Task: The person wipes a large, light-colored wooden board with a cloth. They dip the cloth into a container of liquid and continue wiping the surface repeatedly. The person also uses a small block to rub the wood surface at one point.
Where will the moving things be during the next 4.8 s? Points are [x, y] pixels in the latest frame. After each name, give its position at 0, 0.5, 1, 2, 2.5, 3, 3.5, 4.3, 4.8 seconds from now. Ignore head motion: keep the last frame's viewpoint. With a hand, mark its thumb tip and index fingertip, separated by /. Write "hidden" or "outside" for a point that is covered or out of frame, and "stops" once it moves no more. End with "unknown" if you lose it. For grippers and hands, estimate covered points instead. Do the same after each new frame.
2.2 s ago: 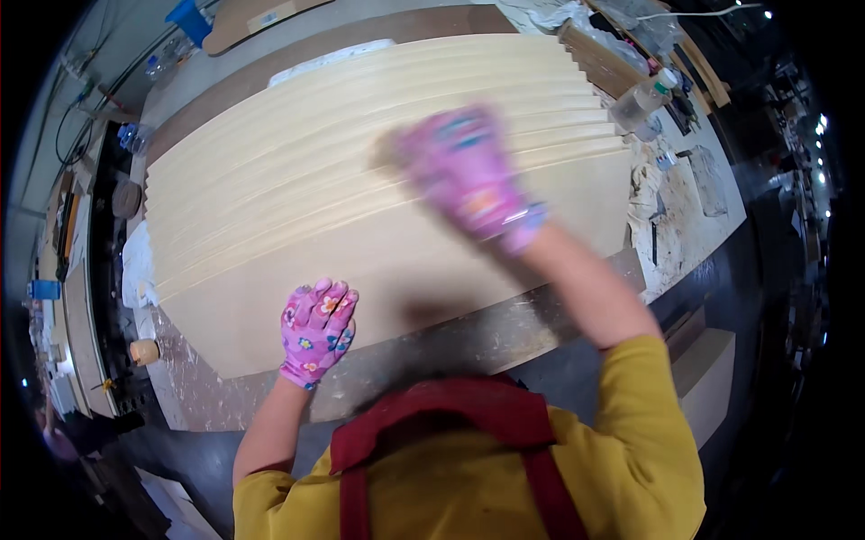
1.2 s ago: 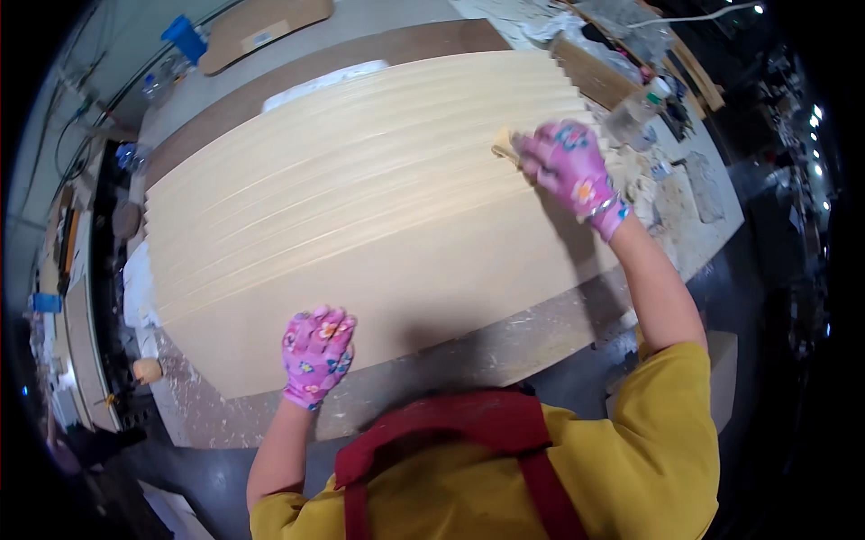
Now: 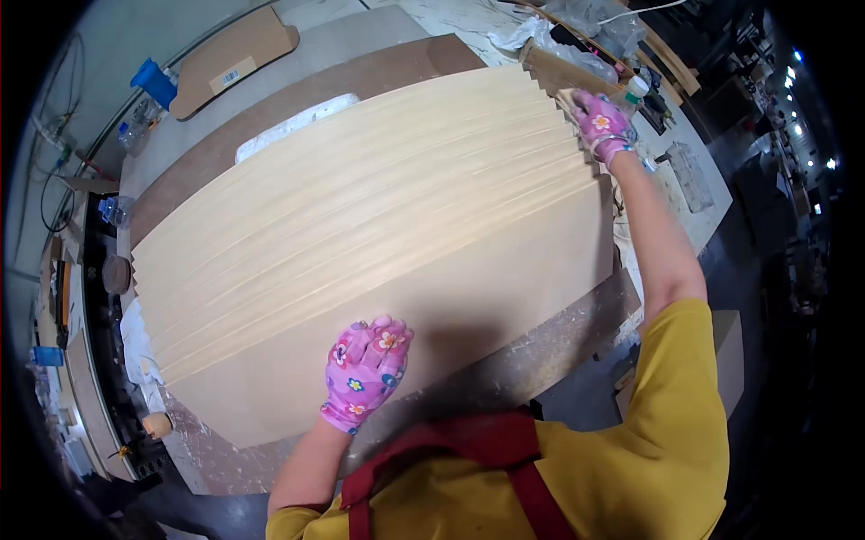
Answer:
small yellowish rubbing block: [566, 101] [557, 93] [431, 85] [561, 82] [377, 93] [523, 62] [503, 74] [515, 73] [402, 95]
left hand: [397, 349]/[409, 337] [401, 356]/[410, 343] [403, 352]/[410, 335] [394, 352]/[406, 342] [393, 354]/[405, 344] [397, 356]/[403, 344] [392, 354]/[404, 344] [395, 360]/[404, 343] [409, 363]/[413, 333]
right hand: [560, 104]/[564, 91] [561, 98]/[566, 89] [448, 91]/[436, 73] [553, 85]/[552, 72] [403, 113]/[403, 106] [519, 72]/[522, 69] [521, 85]/[517, 70] [505, 87]/[503, 72] [416, 111]/[408, 94]

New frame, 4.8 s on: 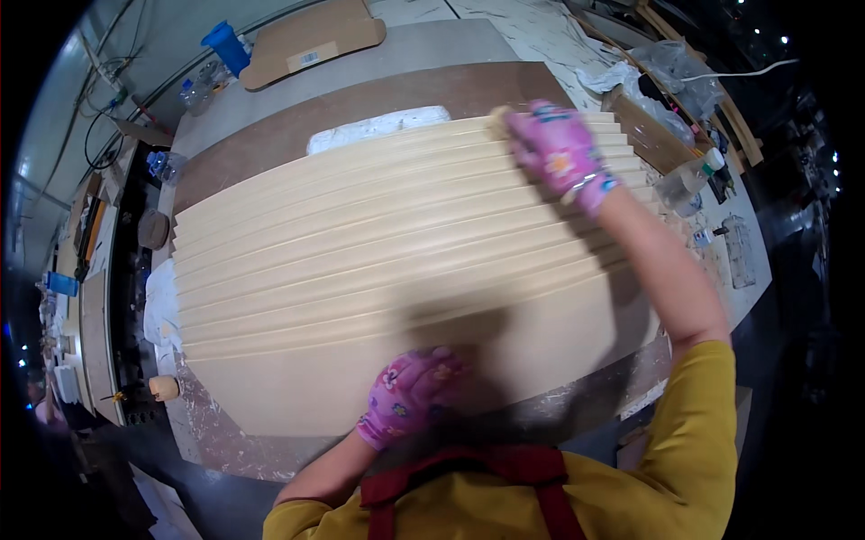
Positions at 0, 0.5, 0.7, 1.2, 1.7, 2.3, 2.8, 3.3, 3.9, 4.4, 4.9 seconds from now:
small yellowish rubbing block: [500, 121] [556, 112] [495, 167] [647, 148] [495, 190] [620, 189] [646, 191] [620, 216] [583, 214] [566, 255] [644, 225]
left hand: [449, 392]/[462, 366] [440, 383]/[453, 369] [435, 377]/[451, 371] [433, 376]/[451, 369] [428, 375]/[446, 368] [431, 375]/[447, 366] [433, 371]/[450, 363] stops
right hand: [512, 142]/[506, 122] [554, 137]/[555, 128] [533, 178]/[524, 153] [641, 159]/[639, 140] [525, 200]/[516, 186] [630, 200]/[629, 180] [639, 208]/[638, 186] [628, 230]/[625, 206] [587, 235]/[589, 205] [591, 273]/[591, 244] [660, 242]/[664, 221]

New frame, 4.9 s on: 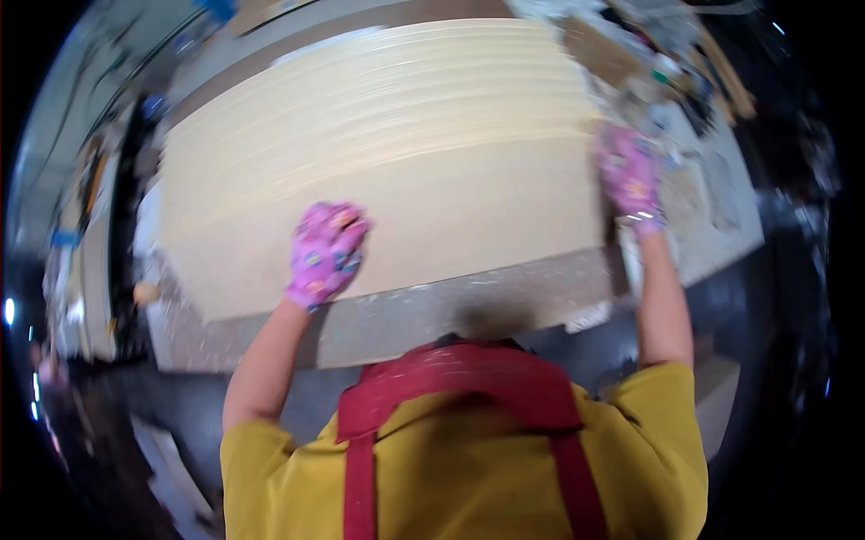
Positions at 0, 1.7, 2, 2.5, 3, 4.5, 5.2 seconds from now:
small yellowish rubbing block: [593, 131] [171, 227] [194, 191] [150, 238] [158, 233] stops
cream wiping cloth: [665, 175] [665, 175] [665, 175] [665, 175] [665, 175] [634, 135] [532, 137]
left hand: [360, 238]/[369, 225] [332, 287]/[342, 264] [304, 288]/[307, 264] [299, 300]/[308, 280] [291, 288]/[296, 275] [427, 226]/[443, 215] [432, 229]/[444, 218]
right hand: [611, 148]/[617, 130] [188, 226]/[172, 215] [204, 195]/[197, 178] [157, 240]/[162, 232] [533, 164]/[555, 130] [646, 132]/[647, 126] [562, 150]/[554, 129]

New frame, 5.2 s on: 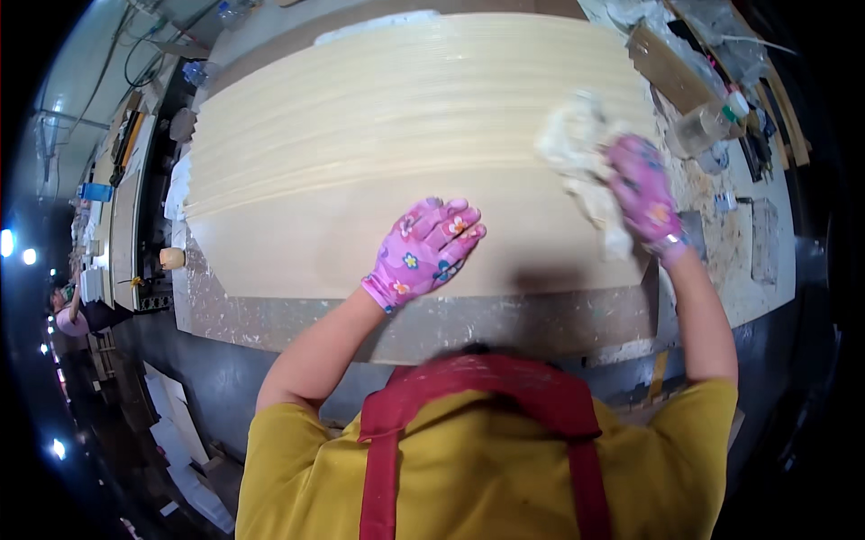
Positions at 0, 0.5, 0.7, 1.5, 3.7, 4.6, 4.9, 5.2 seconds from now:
cream wiping cloth: [581, 155] [645, 151] [490, 157] [456, 155] [235, 187] [268, 171] [231, 195] [575, 138]
left hand: [464, 242]/[477, 233] [416, 254]/[435, 236] [413, 254]/[431, 238] [372, 264]/[386, 242] [283, 265]/[278, 240] [276, 270]/[269, 242] [353, 274]/[359, 251] [353, 266]/[364, 241]
right hand: [612, 173]/[605, 148] [652, 165]/[655, 157] [501, 160]/[504, 146] [485, 160]/[486, 140] [267, 183]/[258, 173] [315, 174]/[308, 163] [263, 183]/[264, 176] [588, 149]/[584, 134]

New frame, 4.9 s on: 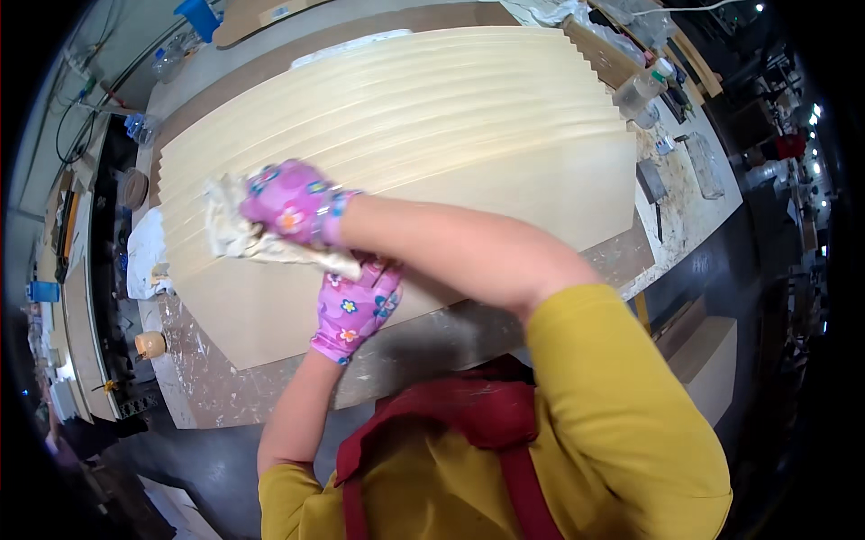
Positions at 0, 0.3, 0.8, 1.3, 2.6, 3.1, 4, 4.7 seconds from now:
cream wiping cloth: [243, 227] [565, 125] [551, 130] [551, 104] [191, 225] [226, 204] [448, 121] [567, 86]
left hand: [388, 297]/[390, 271] [392, 286]/[401, 256] [370, 290]/[373, 264] [384, 290]/[381, 257] [305, 306]/[304, 273] [304, 304]/[302, 271] [317, 289]/[313, 256] [361, 274]/[360, 243]
right hand: [270, 215]/[266, 208] [576, 132]/[570, 121] [578, 135]/[570, 124] [561, 120]/[560, 112] [218, 222]/[213, 220] [246, 207]/[234, 199] [483, 133]/[485, 120] [590, 103]/[588, 92]

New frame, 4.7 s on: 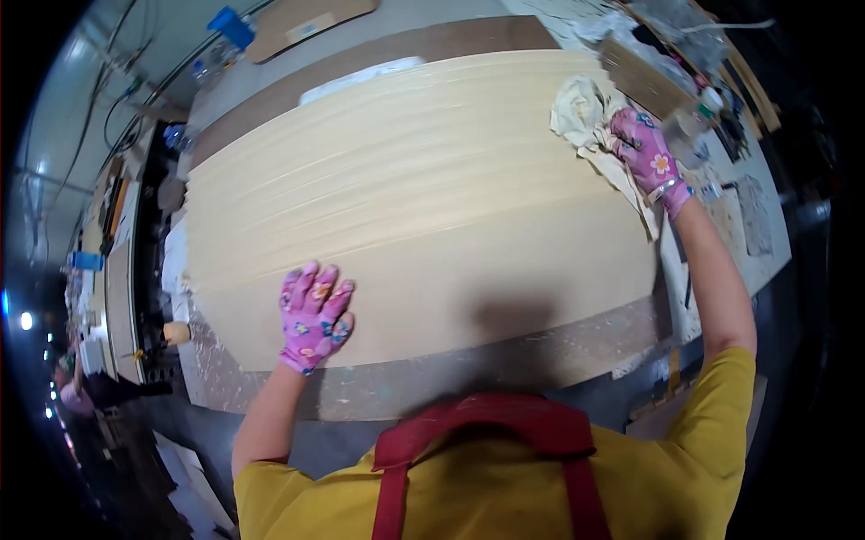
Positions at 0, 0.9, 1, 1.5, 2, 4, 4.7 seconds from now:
cream wiping cloth: [588, 121] [215, 226] [189, 235] [226, 224] [368, 166] [235, 177] [196, 207]
left hand: [346, 311]/[346, 285] [235, 304]/[219, 288] [234, 303]/[218, 287] [241, 303]/[226, 284] [228, 306]/[218, 290] [227, 309]/[226, 302] [224, 301]/[215, 278]
right hand: [614, 144]/[613, 129] [237, 227]/[236, 222] [208, 238]/[209, 236] [242, 227]/[237, 219] [391, 178]/[391, 168] [264, 183]/[265, 177] [216, 207]/[214, 202]

